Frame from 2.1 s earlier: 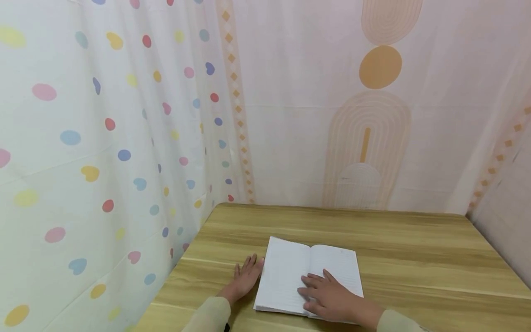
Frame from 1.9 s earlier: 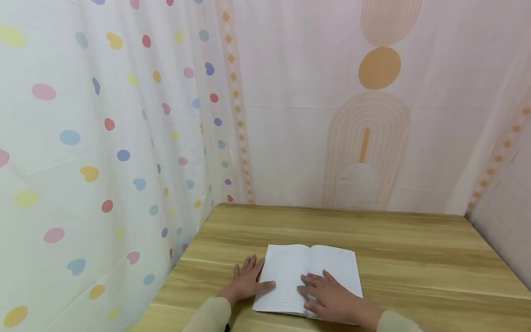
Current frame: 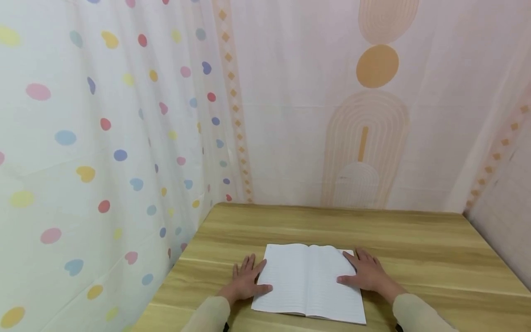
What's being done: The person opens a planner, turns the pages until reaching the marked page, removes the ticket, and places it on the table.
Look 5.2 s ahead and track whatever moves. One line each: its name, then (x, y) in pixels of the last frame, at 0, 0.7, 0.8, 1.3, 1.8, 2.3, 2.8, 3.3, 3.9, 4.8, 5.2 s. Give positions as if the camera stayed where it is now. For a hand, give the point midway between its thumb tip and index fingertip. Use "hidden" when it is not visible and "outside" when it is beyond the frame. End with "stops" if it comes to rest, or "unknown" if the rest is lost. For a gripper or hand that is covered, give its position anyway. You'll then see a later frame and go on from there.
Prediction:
right hand: (327, 264) (323, 253) (322, 249) (313, 241) (283, 288) (288, 283) (319, 261) (333, 259) (327, 262) (314, 242) (291, 257)

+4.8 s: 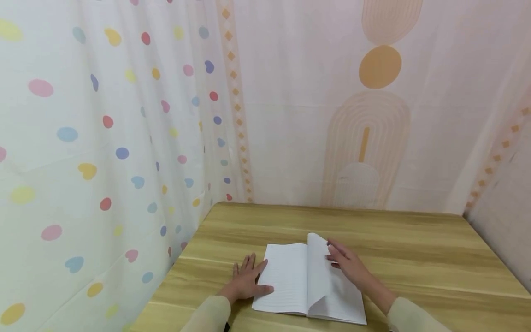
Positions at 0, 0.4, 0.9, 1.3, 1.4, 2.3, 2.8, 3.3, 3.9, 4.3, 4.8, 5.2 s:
right hand: (315, 242) (292, 256) (292, 263) (313, 256) (321, 256) (329, 263) (325, 255) (317, 236) (292, 253) (286, 261) (306, 257) (318, 259)

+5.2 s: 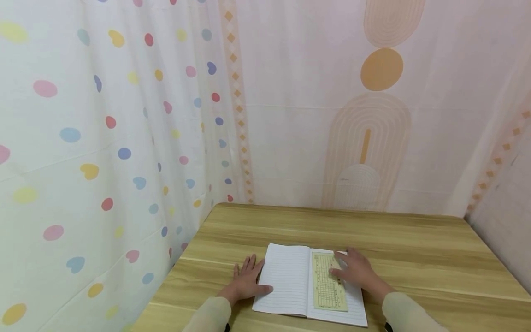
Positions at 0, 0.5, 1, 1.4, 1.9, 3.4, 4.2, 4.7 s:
pale yellow paper ticket: (329, 281) (331, 281) (335, 275) (363, 272) (403, 282) (408, 284) stops
right hand: (319, 260) (319, 265) (324, 262) (350, 256) (393, 258) (337, 274) stops

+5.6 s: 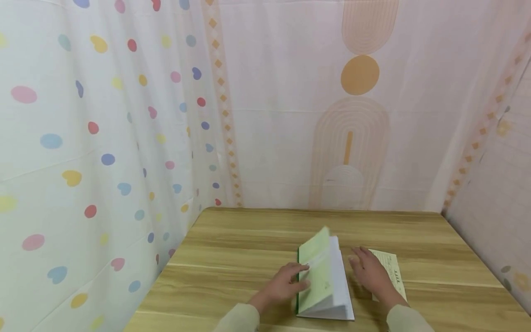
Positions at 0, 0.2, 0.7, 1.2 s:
left hand: (297, 272) (297, 286) (286, 280) (242, 250)
right hand: (337, 251) (332, 257) (329, 270) (351, 250)

